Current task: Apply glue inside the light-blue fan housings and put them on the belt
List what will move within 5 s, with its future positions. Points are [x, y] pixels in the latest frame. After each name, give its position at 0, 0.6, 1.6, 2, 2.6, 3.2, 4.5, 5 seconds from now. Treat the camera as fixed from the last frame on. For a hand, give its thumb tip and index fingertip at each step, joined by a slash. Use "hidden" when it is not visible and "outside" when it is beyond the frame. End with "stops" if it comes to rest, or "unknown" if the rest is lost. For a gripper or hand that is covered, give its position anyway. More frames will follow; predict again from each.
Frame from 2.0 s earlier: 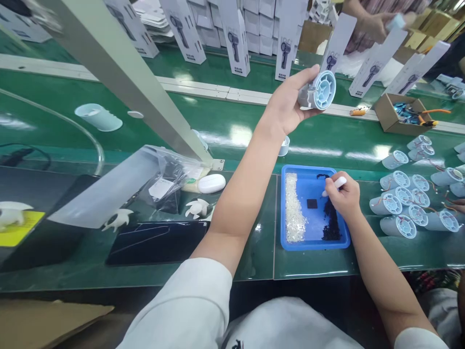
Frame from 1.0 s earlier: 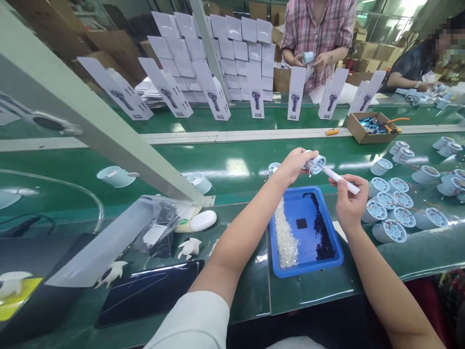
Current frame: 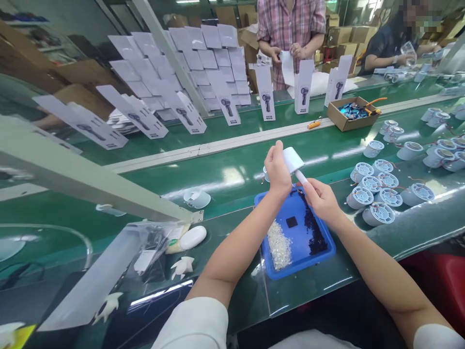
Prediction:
white glue pen: [302, 179] [301, 179] [291, 197] [289, 197] [291, 198] [305, 198] [313, 172] [301, 176]
light-blue fan housing: [292, 160] [292, 160] [281, 167] stops
light-blue fan housing: [267, 174] hidden [286, 165] [271, 137] [271, 135] [267, 134] [288, 154] [289, 152]
left hand: [276, 140]/[281, 157] [282, 140]/[281, 159] [284, 171]/[284, 170] [270, 135]/[261, 140] [270, 131]/[256, 137] [264, 126]/[252, 135] [286, 139]/[282, 148] [290, 138]/[280, 150]
right hand: [302, 182]/[294, 190] [300, 184]/[292, 187] [283, 194]/[288, 195] [280, 198]/[286, 198] [284, 201]/[291, 203] [296, 197]/[305, 200] [317, 173]/[314, 169] [298, 180]/[298, 181]

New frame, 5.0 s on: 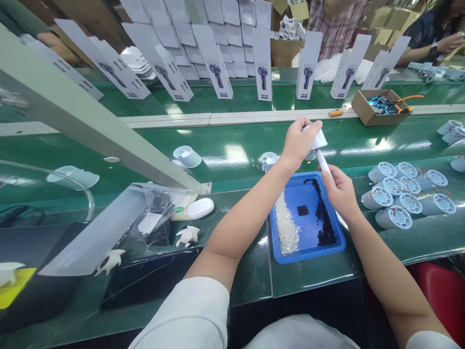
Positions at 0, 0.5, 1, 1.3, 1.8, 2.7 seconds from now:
white glue pen: [324, 166] [328, 173] [319, 168] [317, 184] [304, 193] [307, 190]
light-blue fan housing: [317, 138] [334, 147] [281, 121] [272, 133] [261, 148] [261, 148]
light-blue fan housing: [269, 161] [269, 161] [269, 161] [269, 161] [280, 150] [262, 129]
left hand: [321, 122]/[309, 133] [334, 122]/[318, 143] [291, 130]/[282, 116] [267, 165]/[266, 145] [300, 157]/[296, 141] [305, 128]/[296, 115]
right hand: [321, 170]/[318, 170] [323, 176]/[316, 177] [317, 174]/[320, 169] [308, 180]/[315, 181] [299, 188]/[304, 190] [301, 186]/[307, 189]

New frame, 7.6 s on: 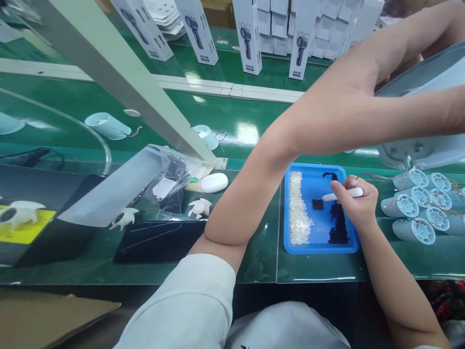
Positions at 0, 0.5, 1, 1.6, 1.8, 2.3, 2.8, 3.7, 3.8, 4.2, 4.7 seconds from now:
white glue pen: [342, 194] [341, 192] [350, 191] [347, 192] [349, 194] [384, 167] [384, 167] [357, 167] [360, 167] [364, 165] [336, 184]
light-blue fan housing: hidden hidden hidden hidden [405, 60] [364, 124] [369, 129] [371, 138] [374, 138] [385, 130] [327, 139]
right hand: [333, 182]/[351, 203] [333, 180]/[350, 200] [342, 180]/[360, 200] [339, 181]/[356, 200] [337, 181]/[356, 201] [392, 166]/[389, 170] [389, 165]/[383, 163] [357, 171]/[341, 173] [364, 172]/[341, 173] [356, 171]/[347, 165] [330, 180]/[330, 183]

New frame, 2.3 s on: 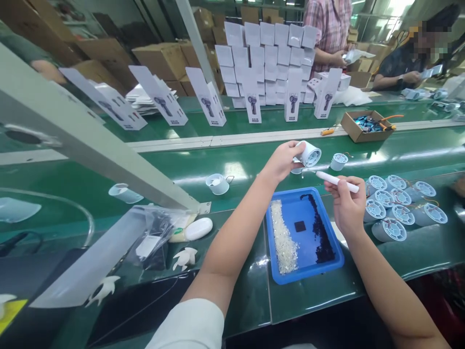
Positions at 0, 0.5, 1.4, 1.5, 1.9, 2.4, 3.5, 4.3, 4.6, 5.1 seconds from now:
white glue pen: [337, 181] [339, 181] [319, 186] [320, 185] [325, 182] [306, 204] [321, 203] [319, 205] [318, 207] [307, 213]
light-blue fan housing: [309, 154] [312, 157] [313, 165] [315, 164] [320, 157] [340, 164] stops
light-blue fan housing: [296, 169] [296, 169] [296, 169] [296, 169] [296, 169] [296, 169] [283, 141] [290, 150] [290, 150] [299, 157]
left hand: [305, 143]/[305, 149] [312, 148]/[309, 153] [306, 142]/[300, 159] [305, 144]/[300, 161] [326, 151]/[314, 151] [311, 175]/[312, 165] [281, 133]/[273, 140] [289, 138]/[282, 144] [289, 139]/[285, 142] [297, 140]/[290, 149]
right hand: [340, 180]/[343, 182] [340, 179]/[339, 178] [318, 189]/[310, 192] [322, 189]/[309, 193] [319, 189]/[313, 185] [299, 202]/[302, 204] [310, 197]/[318, 207] [309, 197]/[317, 209] [307, 198]/[316, 210] [298, 211]/[303, 216]

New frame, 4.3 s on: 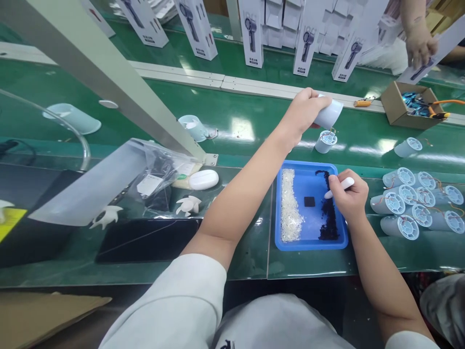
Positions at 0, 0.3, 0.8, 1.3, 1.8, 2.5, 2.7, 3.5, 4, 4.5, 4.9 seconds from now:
white glue pen: [339, 187] [337, 188] [325, 192] [367, 168] [368, 169] [369, 169] [360, 165] [346, 168] [346, 162] [330, 181] [320, 184]
light-blue fan housing: [328, 112] [328, 112] [336, 123] [350, 134] [352, 135] [353, 135] [358, 127] [367, 134] [346, 117] [355, 130] [363, 141]
light-blue fan housing: [270, 137] [270, 137] [270, 137] [270, 137] [270, 137] [270, 137] [270, 137] [270, 137] [270, 137] [270, 137] [386, 159]
left hand: [330, 97]/[319, 102] [330, 98]/[323, 100] [338, 103]/[326, 113] [345, 118]/[334, 127] [348, 118]/[334, 126] [352, 119]/[337, 129] [353, 119]/[338, 127] [343, 112]/[330, 135] [333, 132]/[323, 115] [330, 160]/[340, 143] [337, 157]/[349, 149]
right hand: [330, 176]/[336, 191] [327, 177]/[334, 191] [315, 188]/[319, 194] [362, 169]/[370, 168] [367, 170]/[371, 168] [367, 168]/[369, 167] [353, 166]/[353, 163] [349, 170]/[330, 173] [340, 165]/[336, 164] [328, 174]/[326, 177] [321, 178]/[316, 181]

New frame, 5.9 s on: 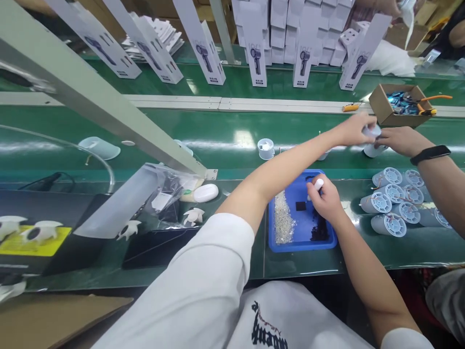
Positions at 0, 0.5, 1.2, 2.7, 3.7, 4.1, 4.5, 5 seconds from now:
white glue pen: [316, 188] [318, 187] [325, 192] [346, 170] [324, 170] [316, 180] [306, 187] [304, 187]
light-blue fan housing: [371, 131] [283, 113] [279, 115] [335, 151] [301, 130] [282, 149] stops
light-blue fan housing: [266, 148] [266, 148] [266, 148] [266, 148] [266, 148] [310, 150] [289, 127] [259, 122]
left hand: [367, 145]/[369, 142] [304, 99]/[286, 111] [286, 92]/[289, 97] [329, 134]/[321, 141] [306, 141]/[298, 126] [306, 156]/[312, 153] [301, 114]/[296, 123] [290, 86]/[282, 102]
right hand: [306, 182]/[313, 189] [311, 180]/[316, 188] [315, 181]/[324, 195] [344, 169]/[341, 166] [320, 175]/[319, 170] [309, 178]/[313, 179] [303, 183]/[303, 185] [301, 184]/[303, 186]

